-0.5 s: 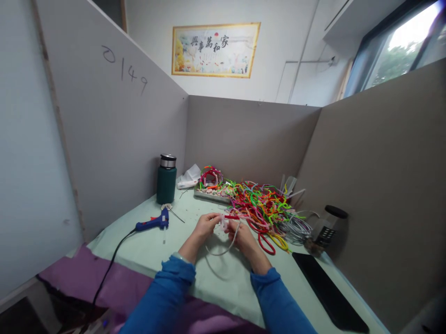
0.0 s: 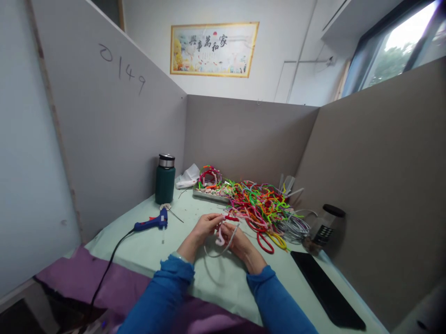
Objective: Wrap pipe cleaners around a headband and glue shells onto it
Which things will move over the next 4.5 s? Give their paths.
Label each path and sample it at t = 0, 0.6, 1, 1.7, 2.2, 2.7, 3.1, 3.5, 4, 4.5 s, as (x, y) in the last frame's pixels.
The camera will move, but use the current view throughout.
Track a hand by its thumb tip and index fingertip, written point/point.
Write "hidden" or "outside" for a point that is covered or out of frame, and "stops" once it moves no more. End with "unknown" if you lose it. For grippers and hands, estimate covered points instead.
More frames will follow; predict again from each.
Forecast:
thin white headband with red wrapping: (220, 238) (225, 253) (226, 258) (224, 258) (223, 256) (225, 249) (224, 244) (227, 242) (228, 251) (228, 252)
light pink pipe cleaner: (220, 236) (229, 225) (230, 233) (226, 239) (234, 232) (237, 222) (224, 238) (233, 235) (230, 224) (230, 225)
left hand: (225, 218)/(225, 222) (228, 228)/(229, 229) (229, 235)/(227, 237) (231, 236)/(224, 241) (229, 233)/(223, 238) (227, 228)/(225, 228) (226, 226)/(224, 226) (225, 220)/(226, 222) (227, 227)/(228, 225) (227, 229)/(227, 228)
right hand: (222, 225)/(219, 230) (229, 224)/(230, 228) (229, 228)/(231, 232) (224, 233)/(225, 236) (246, 212)/(232, 221) (248, 211)/(239, 212) (224, 230)/(220, 232) (227, 223)/(228, 227) (231, 219)/(232, 223) (233, 220)/(238, 228)

